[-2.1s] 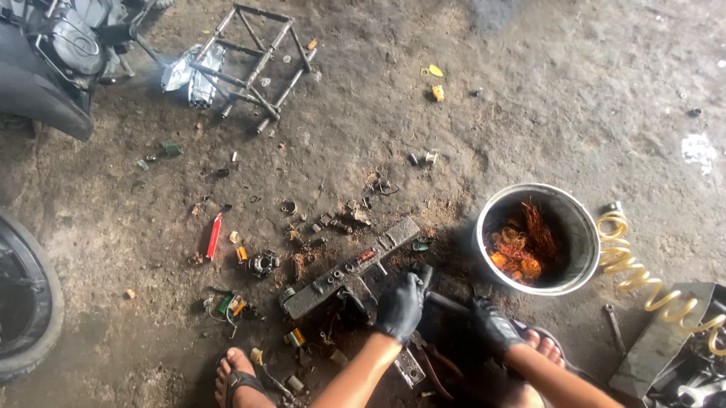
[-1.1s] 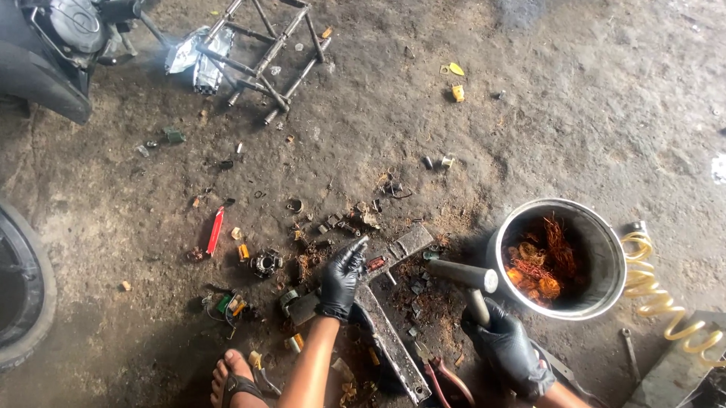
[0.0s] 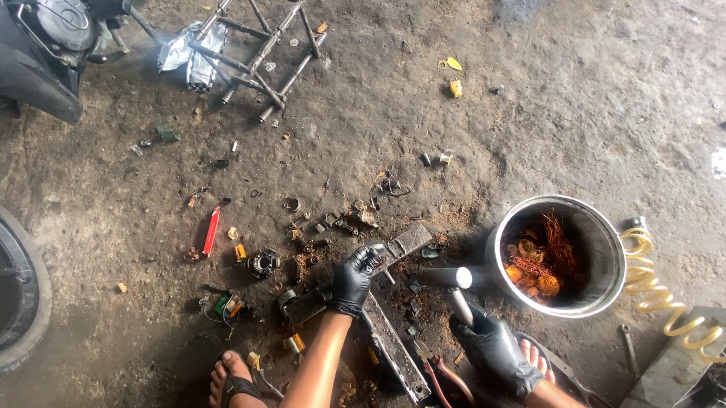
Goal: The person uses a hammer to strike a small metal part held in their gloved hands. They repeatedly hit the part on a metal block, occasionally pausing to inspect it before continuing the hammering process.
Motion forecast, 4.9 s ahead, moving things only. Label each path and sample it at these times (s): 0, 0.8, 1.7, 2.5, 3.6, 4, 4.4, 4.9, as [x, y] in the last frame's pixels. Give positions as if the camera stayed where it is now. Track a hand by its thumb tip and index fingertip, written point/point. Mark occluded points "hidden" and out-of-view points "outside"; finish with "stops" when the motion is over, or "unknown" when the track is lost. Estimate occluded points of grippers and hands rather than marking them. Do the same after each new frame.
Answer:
steel hammer: [457, 298] [402, 270] [405, 269] [409, 268] [401, 270] [400, 261] [395, 260] [396, 253]
right hand: [456, 328]/[457, 312] [414, 292]/[412, 286] [416, 292]/[416, 268] [417, 293]/[422, 282] [408, 289]/[411, 285] [406, 282]/[406, 276] [406, 282]/[407, 276] [408, 257]/[401, 276]

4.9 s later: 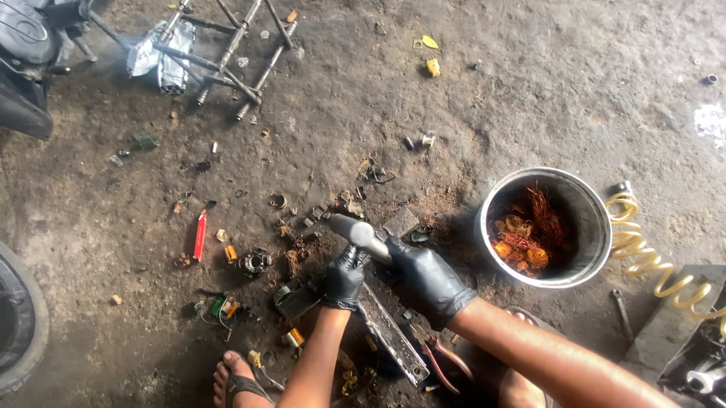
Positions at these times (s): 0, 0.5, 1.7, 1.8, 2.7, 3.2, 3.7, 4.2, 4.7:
steel hammer: [375, 246] [380, 253] [378, 253] [378, 257] [387, 262] [385, 253] [384, 250] [391, 248] [393, 256]
right hand: [387, 249]/[383, 268] [389, 276]/[395, 270] [386, 275]/[390, 271] [390, 274]/[389, 284] [400, 283]/[400, 277] [401, 260]/[394, 272] [397, 261]/[396, 268] [410, 257]/[398, 264] [398, 273]/[395, 265]

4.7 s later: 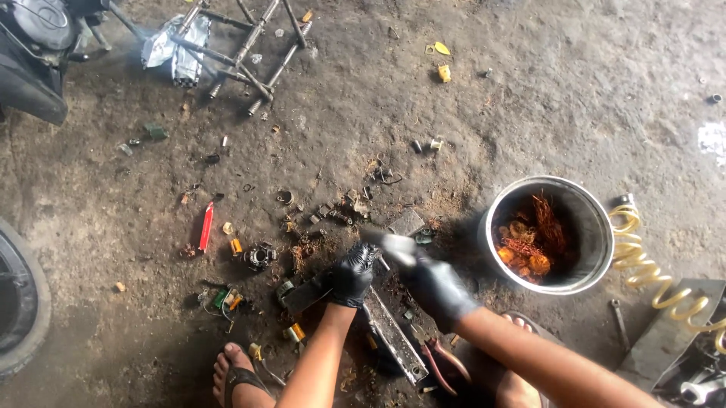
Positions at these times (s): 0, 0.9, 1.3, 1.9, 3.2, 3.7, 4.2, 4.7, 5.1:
steel hammer: [402, 254] [424, 270] [429, 295] [441, 323] [441, 323] [441, 323] [423, 305] [425, 306] [443, 238]
small copper-wound metal part: hidden [374, 251] [376, 250] [409, 263] [391, 254] [379, 252] [382, 248] [383, 248] hidden
left hand: [364, 266]/[367, 259] [364, 251]/[372, 242] [371, 255]/[374, 245] [405, 268]/[404, 258] [358, 248]/[357, 241] [371, 244]/[373, 241] [376, 247]/[376, 240] [376, 251]/[375, 241] [370, 245]/[369, 240]
right hand: [403, 273]/[400, 265] [425, 290]/[431, 293] [439, 313]/[440, 308] [406, 275]/[399, 276] [384, 262]/[377, 265] [364, 281]/[367, 279] [422, 326]/[412, 311] [433, 311]/[423, 329] [413, 286]/[416, 278]

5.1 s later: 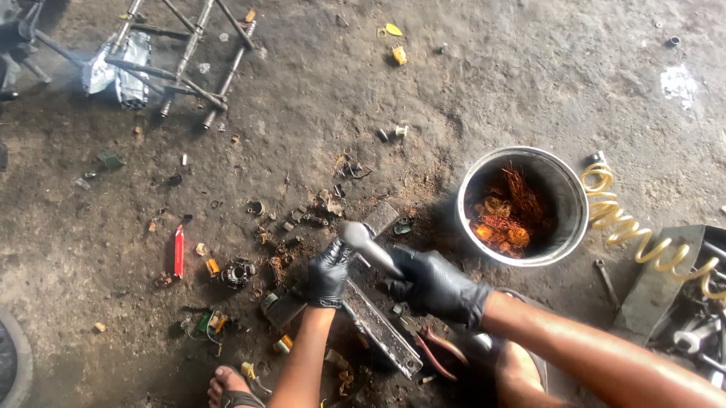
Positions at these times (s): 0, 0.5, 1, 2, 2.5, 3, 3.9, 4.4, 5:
steel hammer: [373, 250] [362, 247] [359, 249] [354, 246] [352, 244] [357, 247] [362, 251] [359, 237] [389, 255]
right hand: [385, 286]/[388, 277] [378, 272]/[379, 263] [383, 264]/[377, 265] [371, 271]/[380, 266] [372, 271]/[377, 263] [382, 248]/[370, 269] [377, 274]/[384, 271] [372, 263]/[373, 260] [392, 277]/[395, 275]

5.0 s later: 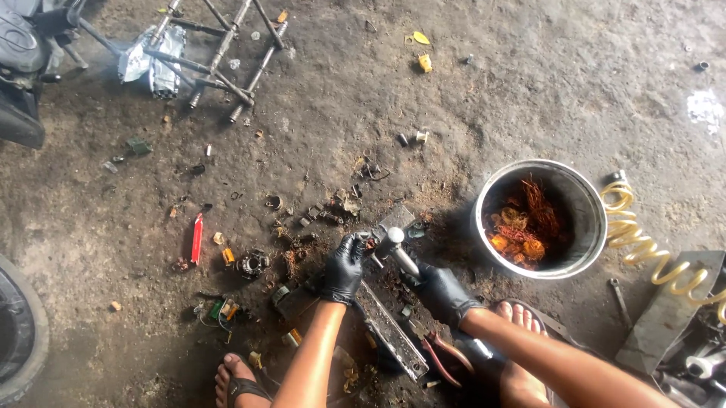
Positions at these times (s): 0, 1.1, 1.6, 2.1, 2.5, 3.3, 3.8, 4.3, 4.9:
steel hammer: [403, 256] [431, 327] [431, 327] [431, 327] [431, 327] [431, 327] [424, 306] [426, 293] [383, 260]
small copper-wound metal part: [370, 244] [395, 268] [409, 269] [410, 277] [391, 268] [363, 254] [364, 259] [363, 259] hidden
left hand: [361, 245]/[365, 235] [383, 265]/[386, 257] [400, 271]/[403, 259] [391, 273]/[408, 269] [413, 287]/[422, 277] [348, 257]/[348, 248] [357, 252]/[359, 245] [359, 251]/[358, 247] [364, 254]/[366, 248]
right hand: [404, 278]/[407, 276] [410, 263]/[401, 253] [410, 273]/[406, 269] [411, 281]/[405, 274] [408, 289]/[402, 281] [363, 257]/[358, 252] [422, 289]/[427, 289] [430, 313]/[430, 293] [397, 286]/[392, 261]

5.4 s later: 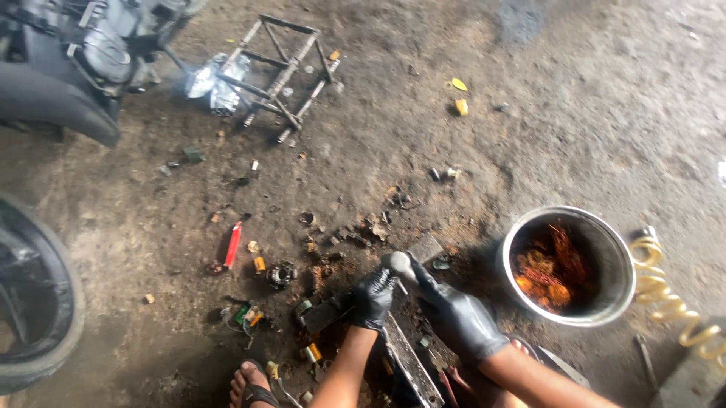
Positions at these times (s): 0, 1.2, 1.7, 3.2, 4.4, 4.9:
steel hammer: [408, 272] [413, 273] [404, 276] [422, 272] [413, 255] [443, 284]
right hand: [429, 307]/[409, 274] [429, 297]/[423, 262] [422, 306]/[408, 265] [430, 302]/[427, 263] [422, 288]/[416, 244] [441, 305]/[445, 275]

